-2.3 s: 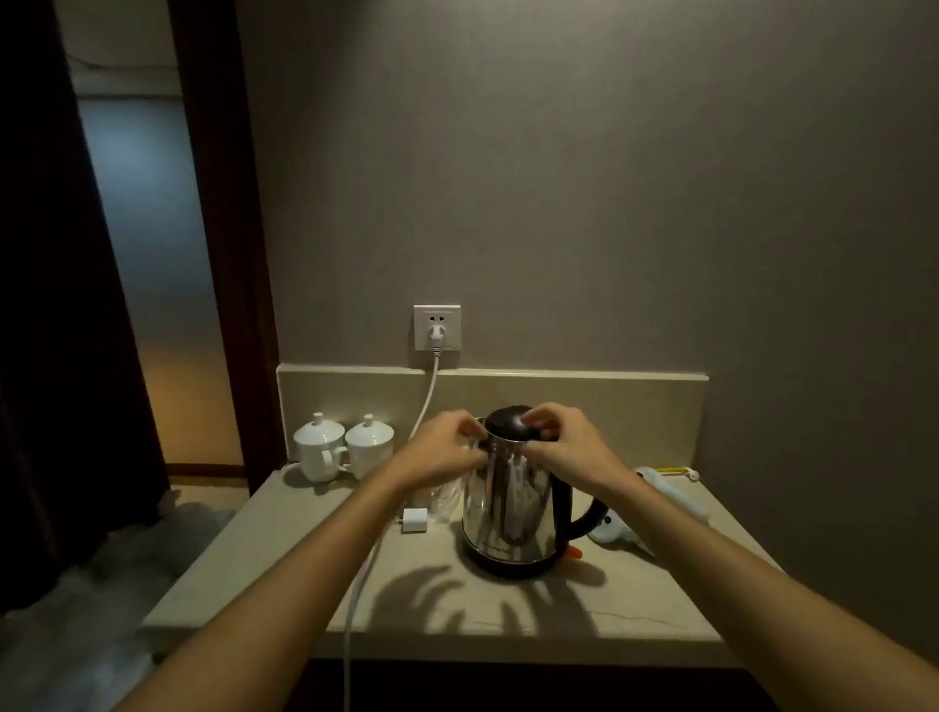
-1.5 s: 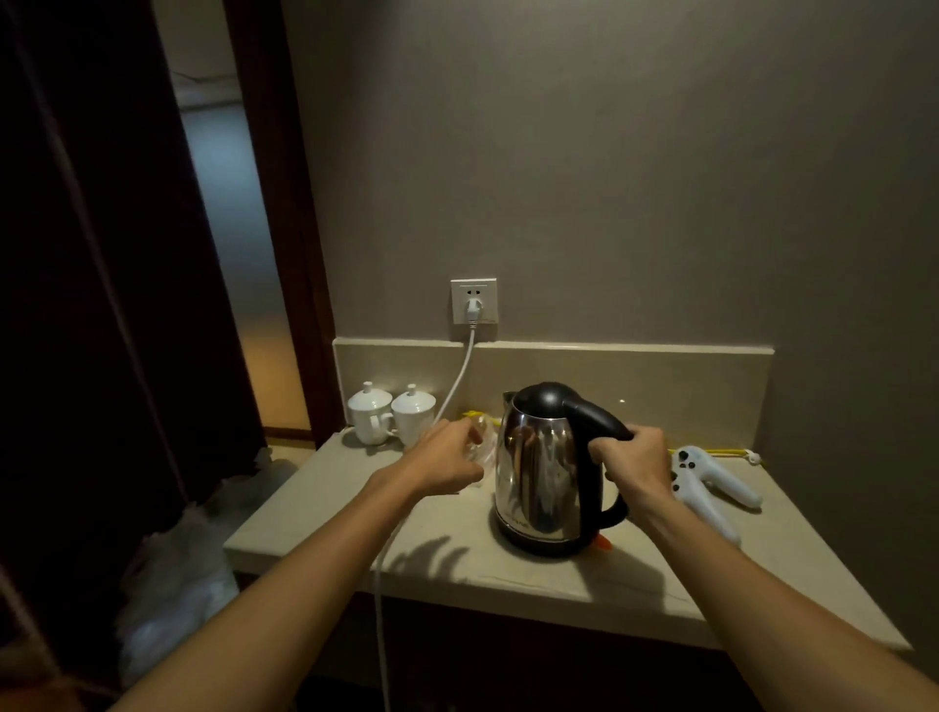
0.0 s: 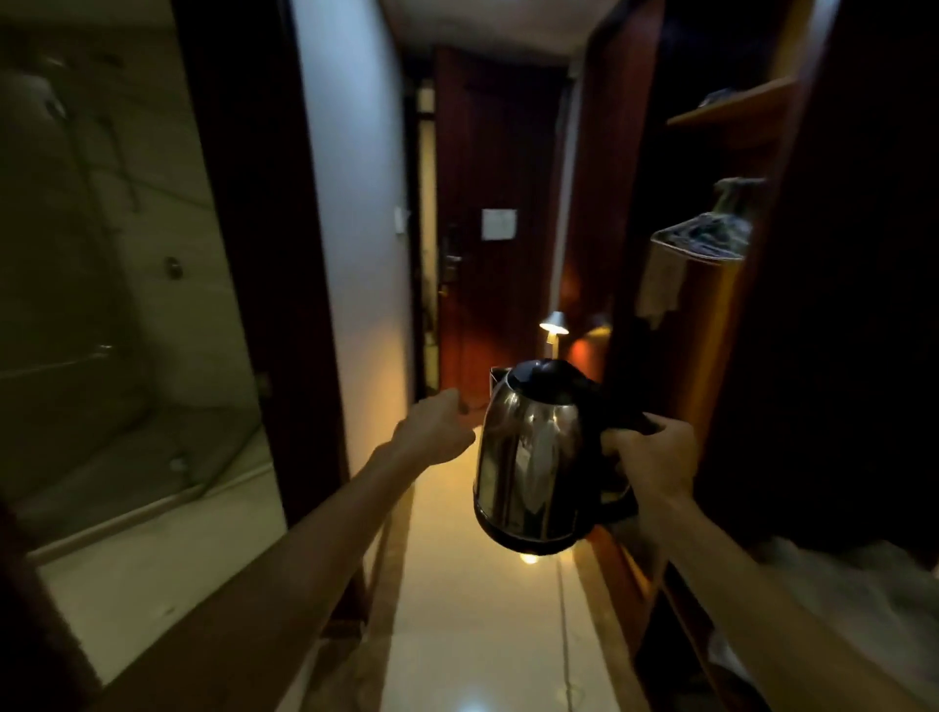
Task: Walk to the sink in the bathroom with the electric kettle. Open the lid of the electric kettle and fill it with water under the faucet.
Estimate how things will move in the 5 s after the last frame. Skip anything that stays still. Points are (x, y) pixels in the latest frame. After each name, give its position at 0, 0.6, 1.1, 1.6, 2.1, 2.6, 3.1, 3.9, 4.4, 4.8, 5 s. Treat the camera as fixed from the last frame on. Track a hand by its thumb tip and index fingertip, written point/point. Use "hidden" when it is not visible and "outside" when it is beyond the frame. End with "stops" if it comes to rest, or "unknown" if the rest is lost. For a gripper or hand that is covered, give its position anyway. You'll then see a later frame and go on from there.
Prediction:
stainless steel electric kettle: (540, 460) (338, 376) (179, 343) (31, 354) outside outside outside outside outside outside outside
left hand: (474, 433)/(471, 413) (253, 389)/(236, 378) (57, 375)/(38, 367) outside outside outside outside outside outside outside outside
right hand: (603, 449)/(605, 445) (374, 353)/(372, 341) (211, 326)/(210, 322) (56, 333)/(64, 331) outside outside outside outside outside outside outside

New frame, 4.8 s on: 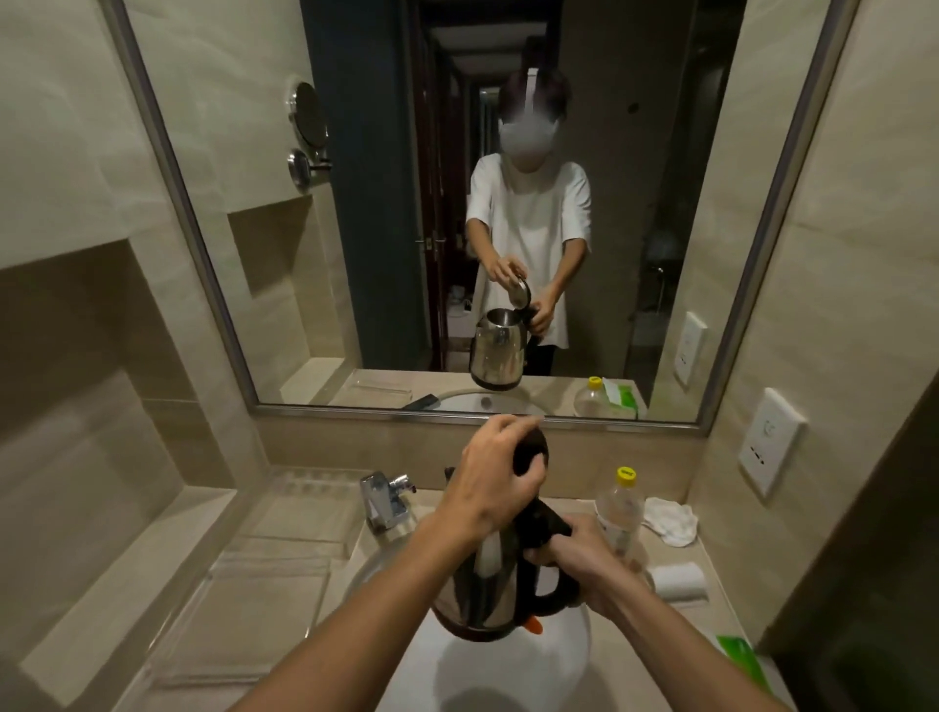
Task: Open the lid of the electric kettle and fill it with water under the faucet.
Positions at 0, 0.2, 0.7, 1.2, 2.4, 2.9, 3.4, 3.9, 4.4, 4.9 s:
stainless steel electric kettle: (491, 558) (476, 552) (494, 584) (492, 599) (407, 573) (406, 573) (405, 567) stops
left hand: (545, 455)/(544, 416) (500, 433)/(504, 418) (456, 456)/(467, 448) (369, 490)/(378, 482) (422, 491)/(416, 480) (428, 485)/(422, 471) (407, 471)/(412, 468) (377, 488)/(383, 487) (376, 489)/(371, 491) (375, 496)/(378, 496)
right hand: (536, 559)/(529, 548) (537, 572)/(528, 553) (553, 621)/(545, 600) (545, 633)/(546, 621) (452, 581)/(448, 575) (450, 577)/(446, 572) (447, 574)/(445, 569) (452, 574)/(442, 567) (448, 572)/(444, 568) (457, 575)/(446, 567)

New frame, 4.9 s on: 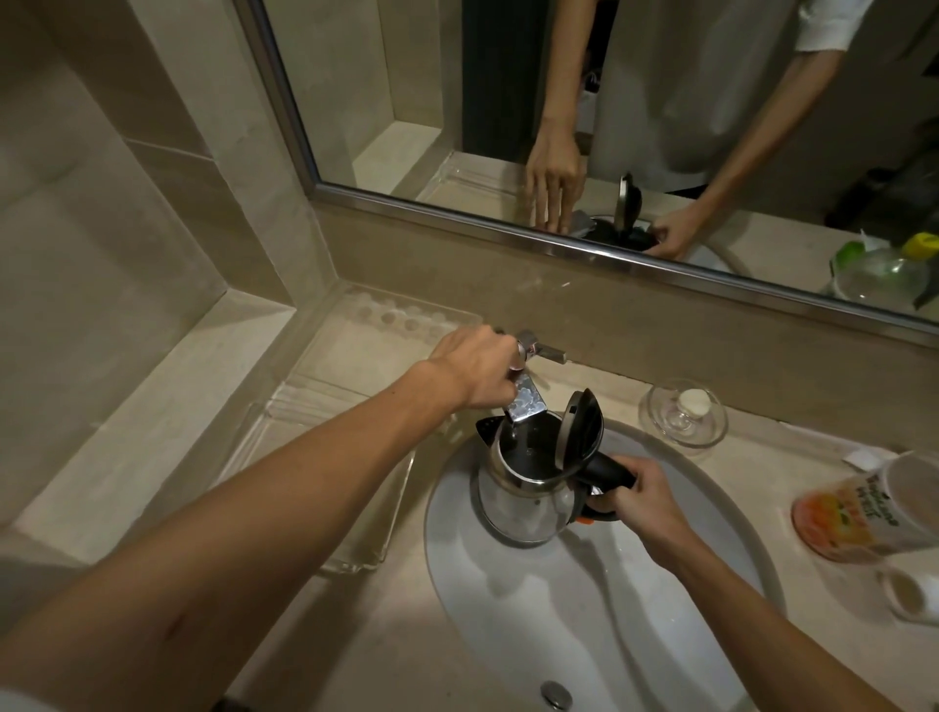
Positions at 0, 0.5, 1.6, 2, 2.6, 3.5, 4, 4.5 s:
left hand: (502, 378)/(509, 380) (535, 407)/(504, 387) stops

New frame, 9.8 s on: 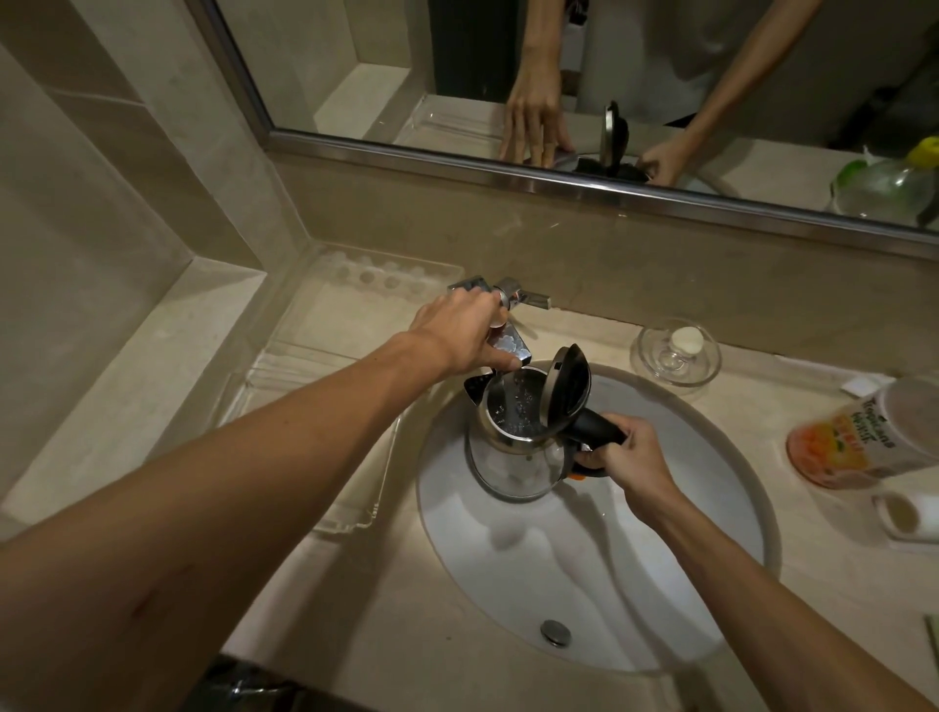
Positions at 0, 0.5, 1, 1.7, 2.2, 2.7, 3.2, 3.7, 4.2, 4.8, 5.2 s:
left hand: (522, 362)/(491, 324) (522, 362)/(490, 324) (521, 364)/(490, 327) (521, 365)/(486, 330) (520, 366)/(487, 332) (520, 364)/(490, 329) (519, 365)/(489, 328) (520, 364)/(493, 314) (519, 364)/(498, 310) (542, 305)/(534, 264) (578, 317)/(561, 311)

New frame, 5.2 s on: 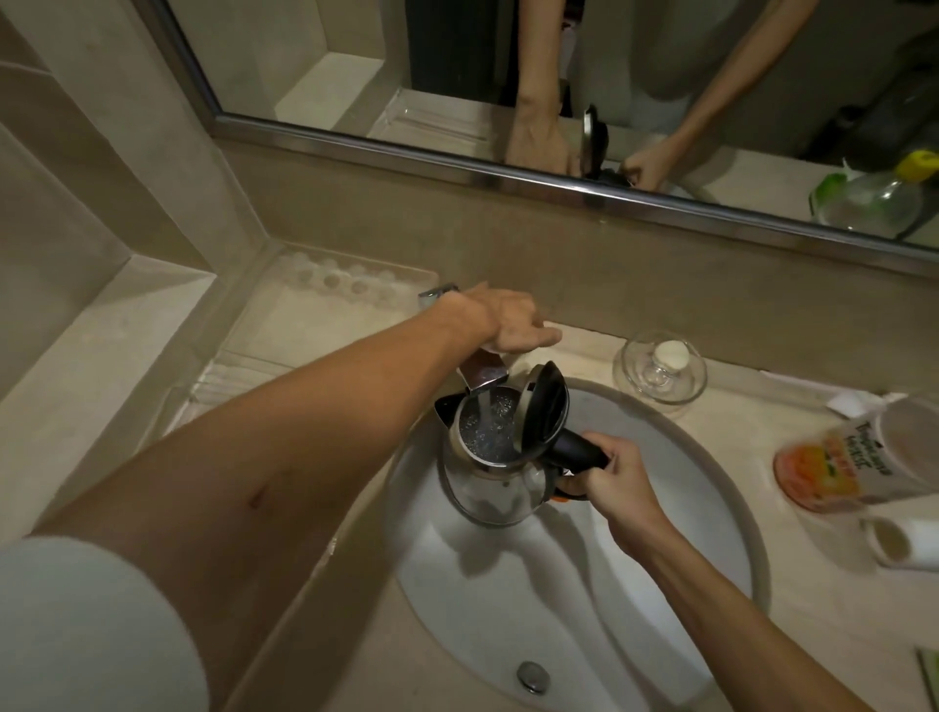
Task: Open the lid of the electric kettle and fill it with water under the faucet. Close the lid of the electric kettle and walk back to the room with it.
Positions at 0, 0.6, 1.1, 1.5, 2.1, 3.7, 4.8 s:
stainless steel electric kettle: (502, 451) (497, 456) (525, 486) (619, 516) hidden hidden hidden
left hand: (559, 330)/(541, 322) (531, 324)/(504, 337) (498, 329)/(516, 309) (486, 452)/(505, 394) unknown
right hand: (569, 489)/(562, 471) (564, 499)/(557, 477) (592, 543)/(587, 517) (718, 608)/(702, 563) unknown

